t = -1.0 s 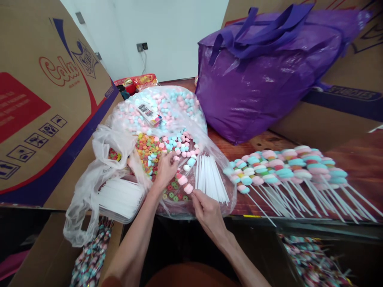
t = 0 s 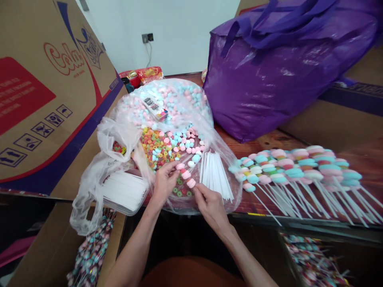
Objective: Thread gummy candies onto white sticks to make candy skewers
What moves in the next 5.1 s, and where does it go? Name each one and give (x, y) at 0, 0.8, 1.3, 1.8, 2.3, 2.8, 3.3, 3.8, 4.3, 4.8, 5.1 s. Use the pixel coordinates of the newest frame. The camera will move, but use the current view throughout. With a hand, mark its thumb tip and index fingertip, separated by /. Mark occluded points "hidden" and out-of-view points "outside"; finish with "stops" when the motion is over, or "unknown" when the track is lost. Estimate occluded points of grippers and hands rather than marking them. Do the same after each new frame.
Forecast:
white stick with pink candies: (191, 183) (191, 184) (192, 182) (195, 184) (281, 168) (330, 169) hidden hidden hidden hidden hidden
pink marshmallow candy: (180, 167) (183, 170) (187, 173) (185, 171) (265, 149) hidden hidden hidden hidden hidden hidden
white skewer stick: hidden hidden hidden hidden hidden hidden hidden (220, 176) (219, 175) (207, 174) (203, 174)
left hand: (179, 171)/(181, 163) (181, 171)/(185, 166) (184, 175)/(188, 169) (184, 173)/(182, 166) (188, 175)/(185, 167) (187, 177)/(189, 172) (187, 177)/(191, 172) (189, 165)/(193, 164) (192, 162)/(200, 160) (181, 167)/(186, 168) (184, 165)/(189, 165)
right hand: (194, 188)/(193, 197) (194, 188)/(191, 195) (196, 186)/(190, 191) (201, 191)/(198, 200) (290, 180)/(275, 188) (323, 187)/(318, 179) (223, 180)/(217, 179) (226, 179)/(221, 178) (224, 183)/(222, 188) (213, 182)/(212, 187) (210, 186)/(207, 188)

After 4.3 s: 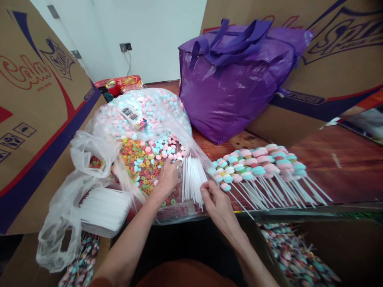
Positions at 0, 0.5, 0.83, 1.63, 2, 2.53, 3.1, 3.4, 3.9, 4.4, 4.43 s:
white skewer stick: (198, 180) (187, 180) (183, 181) (178, 187) (178, 188) (181, 185) (174, 188) stops
blue and white marshmallow candy: (170, 173) (169, 174) (169, 174) (170, 175) (172, 179) (179, 181) (172, 183) stops
left hand: (174, 169)/(182, 166) (163, 176)/(168, 176) (167, 173)/(171, 172) (170, 179)/(172, 172) (168, 182)/(174, 176) (161, 176)/(168, 171) (154, 173)/(160, 172) (155, 173)/(158, 174) (162, 174)/(159, 175) (161, 172)/(162, 171) (161, 172)/(162, 170)
right hand: (202, 188)/(202, 192) (192, 187)/(193, 193) (190, 192)/(188, 194) (184, 195)/(178, 195) (181, 193)/(176, 195) (182, 187)/(179, 192) (176, 190)/(173, 195) (177, 190)/(175, 197) (176, 191)/(172, 196) stops

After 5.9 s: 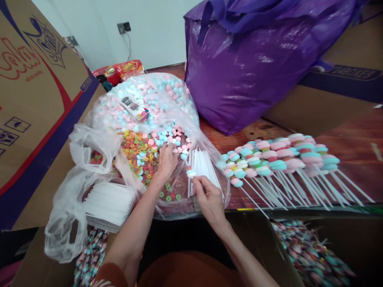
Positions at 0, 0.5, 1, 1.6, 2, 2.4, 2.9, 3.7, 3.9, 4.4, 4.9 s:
white skewer stick: (193, 178) (192, 178) (193, 178) (192, 178) (192, 178) (192, 179) (186, 182) (182, 183) (181, 183) (180, 179) (189, 181)
blue and white marshmallow candy: (191, 174) (190, 174) (191, 173) (190, 174) (190, 173) (190, 174) (184, 177) (179, 178) (179, 178) (177, 175) (187, 177)
red gummy ring: (189, 169) (189, 169) (189, 168) (188, 169) (188, 169) (188, 170) (181, 172) (177, 173) hidden hidden hidden
pink marshmallow candy: hidden hidden hidden (174, 163) (175, 163) (174, 164) (170, 163) (173, 167) (174, 168) (174, 169) (181, 169)
left hand: (175, 153)/(177, 151) (175, 150)/(180, 146) (178, 159)/(180, 164) (169, 164)/(175, 162) (176, 164)/(178, 165) (178, 167)/(176, 160) (171, 161)/(171, 158) (172, 168)/(174, 162) (172, 169)/(176, 164) (173, 168)/(176, 164) (167, 189)/(172, 185)
right hand: (195, 180)/(192, 187) (193, 181)/(191, 187) (194, 181)/(191, 187) (194, 182)/(190, 185) (193, 181)/(190, 186) (193, 182)/(190, 186) (188, 185)/(184, 188) (182, 184)/(181, 192) (181, 184)/(181, 193) (178, 179)/(179, 189) (190, 184)/(187, 186)

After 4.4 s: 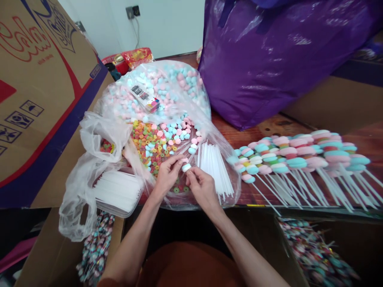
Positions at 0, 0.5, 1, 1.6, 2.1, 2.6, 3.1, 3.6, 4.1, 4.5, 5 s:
white skewer stick: (189, 171) (199, 174) (195, 180) (193, 184) (195, 184) (206, 174) stops
blue and white marshmallow candy: (186, 167) (196, 170) (192, 175) (190, 180) (192, 180) (204, 170) stops
red gummy ring: hidden hidden (188, 171) (186, 176) (194, 171) (202, 165) (203, 165) (202, 165) stops
pink marshmallow candy: (184, 161) (191, 162) (184, 167) (180, 173) (185, 175) (199, 161) (200, 160) (199, 160) stops
green gummy ring: hidden (175, 171) (173, 167) (175, 167) (186, 162) (197, 156) (198, 155) (197, 155) stops
blue and white marshmallow candy: (191, 151) (191, 151) (191, 151) (191, 151) (191, 151) (189, 153) (187, 156) (187, 161) (185, 162) (185, 160) (182, 157)
left hand: (183, 160)/(186, 157) (175, 181)/(180, 177) (176, 170)/(174, 167) (177, 169)/(173, 169) (184, 173)/(175, 163) (190, 147)/(194, 143) (185, 159)/(189, 155) (189, 162)/(189, 164) (183, 163)/(186, 164) (183, 158)/(187, 158) (184, 161)/(190, 155)
right hand: (188, 171)/(188, 181) (200, 177)/(196, 179) (197, 184)/(192, 186) (196, 186)/(193, 192) (198, 184)/(196, 192) (207, 175)/(206, 186) (208, 175)/(205, 184) stops

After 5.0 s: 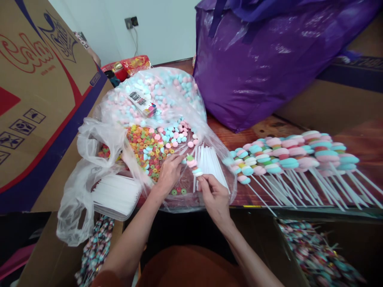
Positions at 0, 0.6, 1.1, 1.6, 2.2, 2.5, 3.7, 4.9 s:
white skewer stick: (199, 176) (192, 178) (191, 179) (188, 178) (187, 175) (197, 178) (245, 192) (245, 192)
blue and white marshmallow candy: (197, 172) (189, 175) (188, 175) (185, 174) (184, 171) (193, 173) (232, 176) (232, 176)
red gummy ring: (194, 168) (187, 171) (186, 171) (183, 171) (181, 167) (188, 170) hidden (227, 174)
pink marshmallow candy: (192, 163) (183, 167) (182, 167) (181, 168) (179, 165) (185, 167) hidden (224, 169)
green gummy ring: (190, 159) (180, 163) (180, 163) (179, 164) (177, 161) (182, 164) hidden (220, 167)
blue and white marshmallow candy: (178, 159) (175, 156) (177, 160) (179, 161) (175, 158) (180, 160) (220, 163) (220, 163)
clear plastic bag of candies and sticks: (180, 163) (180, 163) (180, 163) (180, 163) (180, 163) (180, 163) (165, 158) (168, 143)
left hand: (181, 163)/(187, 158) (174, 157)/(174, 153) (175, 160)/(177, 155) (176, 163)/(179, 157) (172, 160)/(172, 153) (175, 162)/(175, 157) (181, 166)/(183, 160) (156, 159)/(153, 164)
right hand: (201, 178)/(198, 186) (193, 181)/(190, 184) (191, 180)/(190, 188) (187, 178)/(186, 186) (189, 178)/(183, 177) (205, 181)/(197, 184) (254, 224)/(247, 222) unknown

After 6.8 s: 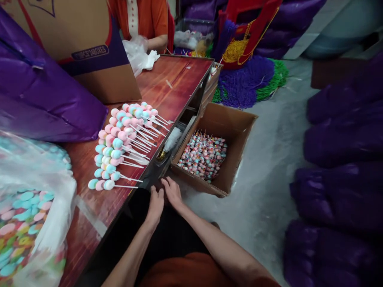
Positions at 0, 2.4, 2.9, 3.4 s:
clear plastic bag of candies and sticks: (30, 227) (30, 227) (30, 227) (30, 239)

